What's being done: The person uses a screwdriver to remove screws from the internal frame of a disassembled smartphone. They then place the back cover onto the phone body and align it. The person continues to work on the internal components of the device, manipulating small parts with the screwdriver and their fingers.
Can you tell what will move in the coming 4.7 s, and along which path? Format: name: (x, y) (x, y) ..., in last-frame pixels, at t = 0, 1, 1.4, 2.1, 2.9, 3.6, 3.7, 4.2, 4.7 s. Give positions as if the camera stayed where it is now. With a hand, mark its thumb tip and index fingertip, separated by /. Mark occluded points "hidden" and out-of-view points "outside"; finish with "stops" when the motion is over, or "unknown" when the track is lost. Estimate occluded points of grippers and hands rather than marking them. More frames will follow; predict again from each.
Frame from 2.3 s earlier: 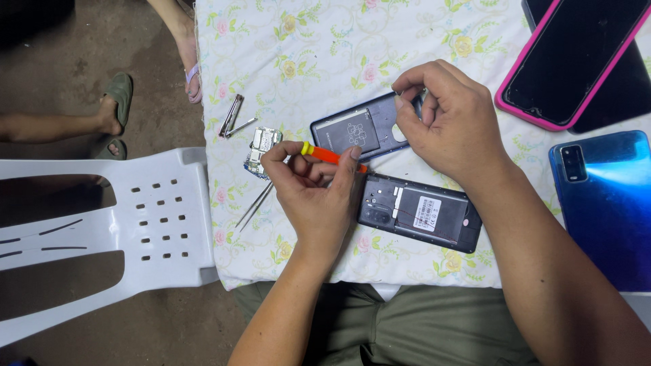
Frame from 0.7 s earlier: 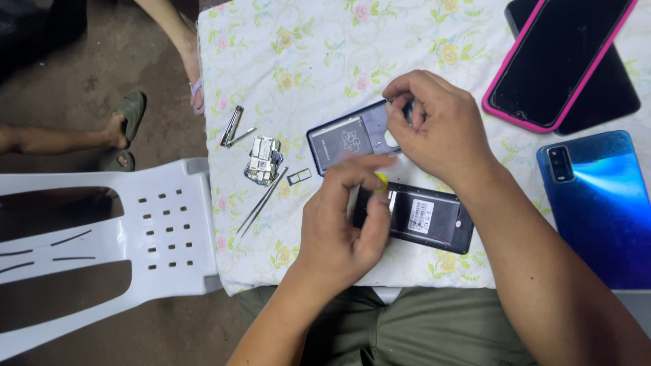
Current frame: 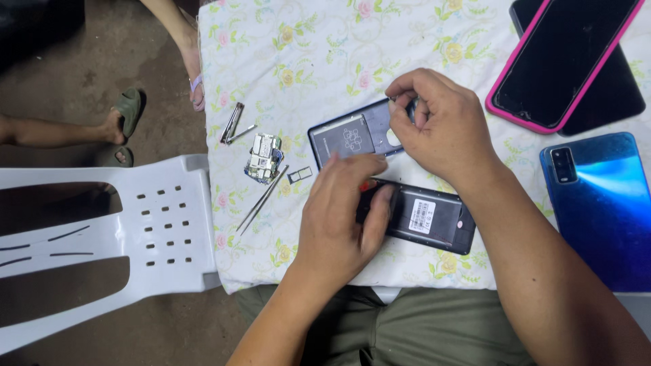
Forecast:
orange screwdriver with yellow cap: (367, 186) (307, 136) (312, 125) (318, 122) (328, 173) (360, 245) (364, 248) (395, 268) (401, 268)
left hand: (380, 196)/(374, 171) (331, 144)/(282, 130) (335, 131)/(283, 115) (339, 129)/(285, 111) (352, 183)/(303, 165) (382, 247)/(343, 250) (384, 250)/(349, 251) (404, 284)/(392, 281) (408, 281)/(396, 276)
right hand: (393, 107)/(390, 91) (392, 109)/(391, 95) (377, 140)/(369, 116) (368, 145)/(369, 130) (383, 117)/(389, 117) (384, 110)/(396, 117) (383, 111)/(395, 116) (380, 119)/(393, 116) (380, 123)/(389, 118)

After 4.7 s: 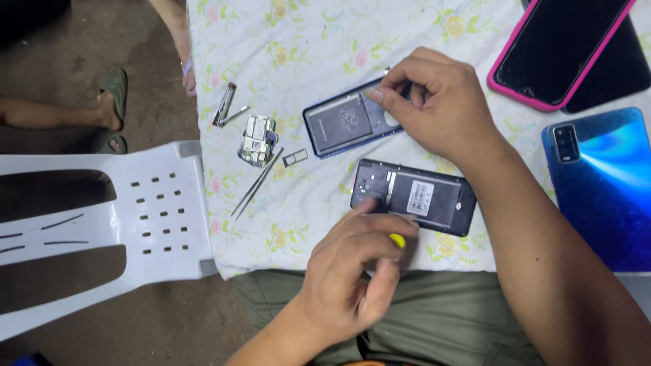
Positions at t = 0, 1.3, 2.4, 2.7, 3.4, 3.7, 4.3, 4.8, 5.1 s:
orange screwdriver with yellow cap: (397, 241) (328, 105) (434, 187) (455, 182) (502, 192) (520, 188) (511, 191) (504, 193) (425, 146)
left hand: (404, 255)/(391, 249) (354, 113)/(298, 102) (453, 194)/(411, 184) (473, 189)/(436, 175) (512, 201)/(509, 188) (519, 197)/(517, 184) (516, 203)/(525, 187) (521, 236)/(533, 217) (510, 228)/(530, 212)
right hand: (375, 96)/(384, 91) (380, 110)/(384, 99) (444, 41)/(411, 44) (469, 21)/(423, 43) (501, 7)/(434, 37) (510, 1)/(438, 33) (503, 5)/(436, 34) (501, 4)/(437, 34) (499, 13)/(436, 39)

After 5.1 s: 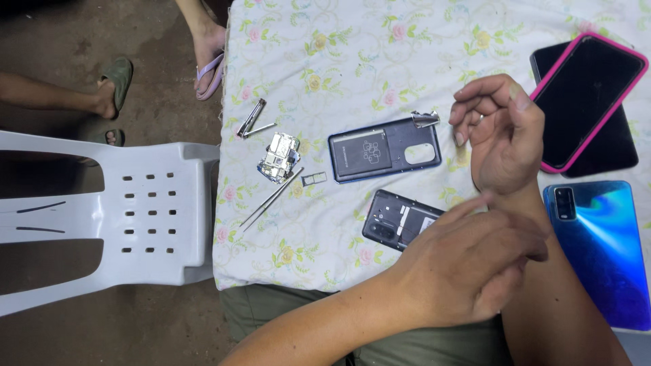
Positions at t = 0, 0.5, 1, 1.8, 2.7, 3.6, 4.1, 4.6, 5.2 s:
orange screwdriver with yellow cap: (458, 189) (370, 116) (345, 107) (345, 109) (345, 110) (348, 112) (346, 113) (343, 115) (354, 177)
left hand: (522, 271)/(545, 260) (386, 131)/(343, 104) (362, 119)/(324, 93) (371, 121)/(317, 93) (370, 122)/(316, 94) (370, 123)/(321, 97) (370, 125)/(318, 99) (371, 123)/(313, 101) (372, 187)/(337, 167)
right hand: (526, 94)/(466, 100) (518, 93)/(467, 106) (498, 99)/(464, 111) (397, 147)/(399, 130) (398, 146)/(400, 131) (400, 143)/(402, 132) (400, 145)/(405, 134) (401, 144)/(406, 132) (411, 128)/(414, 125)

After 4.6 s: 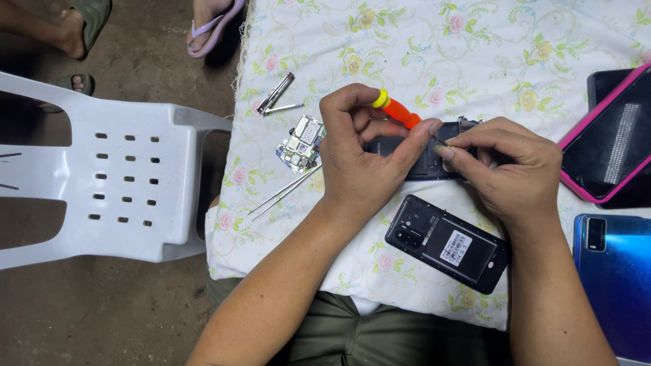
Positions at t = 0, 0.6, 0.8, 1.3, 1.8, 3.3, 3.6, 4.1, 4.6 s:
orange screwdriver with yellow cap: (400, 113) (411, 187) (411, 189) (444, 192) (457, 200) (437, 136) (443, 136) (446, 134) (407, 166)
left hand: (428, 127)/(370, 91) (421, 198)/(404, 175) (422, 198)/(405, 180) (427, 201)/(435, 192) (446, 212)/(446, 201) (446, 151)/(411, 127) (452, 149)/(425, 128) (461, 145)/(437, 120) (421, 180)/(387, 157)
right hand: (443, 152)/(452, 140) (457, 137)/(461, 134) (456, 134)/(460, 133) (455, 135)/(460, 132) (452, 137)/(457, 128) (446, 150)/(457, 139) (444, 154)/(453, 141) (447, 153)/(453, 140) (472, 143)/(467, 133)

